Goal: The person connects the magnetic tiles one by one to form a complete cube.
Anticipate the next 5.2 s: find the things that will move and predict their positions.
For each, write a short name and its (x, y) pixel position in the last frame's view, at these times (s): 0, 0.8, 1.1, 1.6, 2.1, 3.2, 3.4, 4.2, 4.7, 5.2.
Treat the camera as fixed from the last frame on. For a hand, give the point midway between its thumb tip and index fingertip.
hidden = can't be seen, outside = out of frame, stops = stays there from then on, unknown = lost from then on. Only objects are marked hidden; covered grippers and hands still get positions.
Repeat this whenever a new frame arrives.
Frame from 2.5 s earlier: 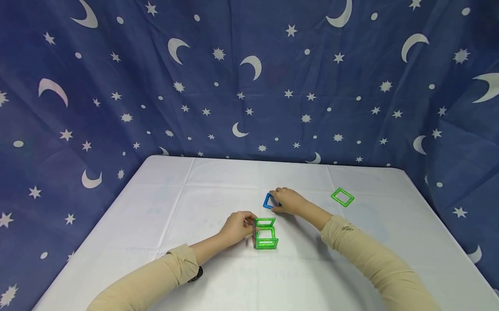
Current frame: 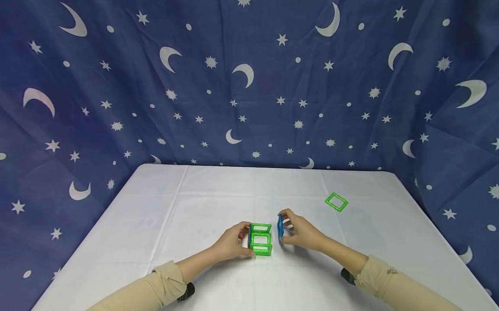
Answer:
blue square magnetic tile: (280, 227) (275, 232) (273, 233) (273, 234) (272, 233) (268, 224) (268, 222) stops
left hand: (253, 239) (253, 238) (253, 236) (252, 234) (251, 235) (246, 234) (247, 234) (255, 222) (258, 218) (259, 219)
right hand: (278, 227) (273, 234) (271, 236) (271, 236) (269, 234) (267, 226) (267, 224) (272, 226) stops

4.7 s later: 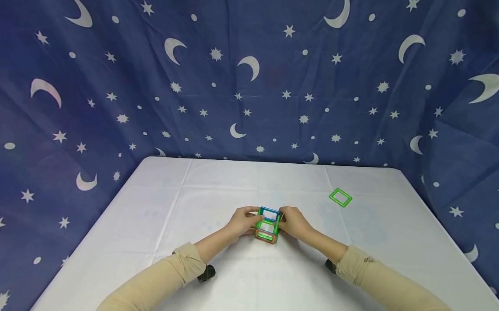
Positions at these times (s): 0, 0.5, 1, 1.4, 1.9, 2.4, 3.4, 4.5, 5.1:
left hand: (262, 213) (263, 213) (263, 213) (262, 213) (261, 223) stops
right hand: (275, 222) (274, 222) (274, 221) (276, 222) (280, 219) (285, 214) (312, 196) (339, 198) (338, 198)

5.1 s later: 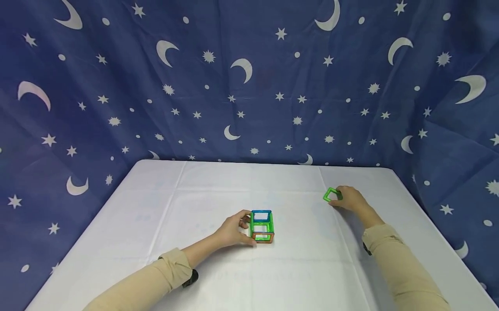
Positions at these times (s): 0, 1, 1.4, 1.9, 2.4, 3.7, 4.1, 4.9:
green square magnetic tile: (332, 195) (302, 191) (282, 198) (268, 213) (262, 220) stops
left hand: (254, 228) (255, 228) (255, 228) (254, 228) (255, 229) (254, 215) stops
right hand: (332, 198) (298, 191) (280, 199) (265, 214) (260, 223) (273, 221) stops

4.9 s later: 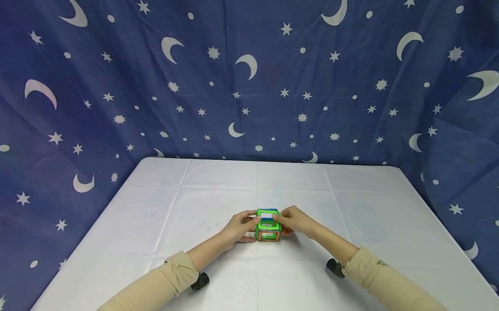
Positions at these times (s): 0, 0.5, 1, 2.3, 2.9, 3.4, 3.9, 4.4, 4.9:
blue square magnetic tile: (267, 215) (267, 215) (266, 214) (262, 219) stops

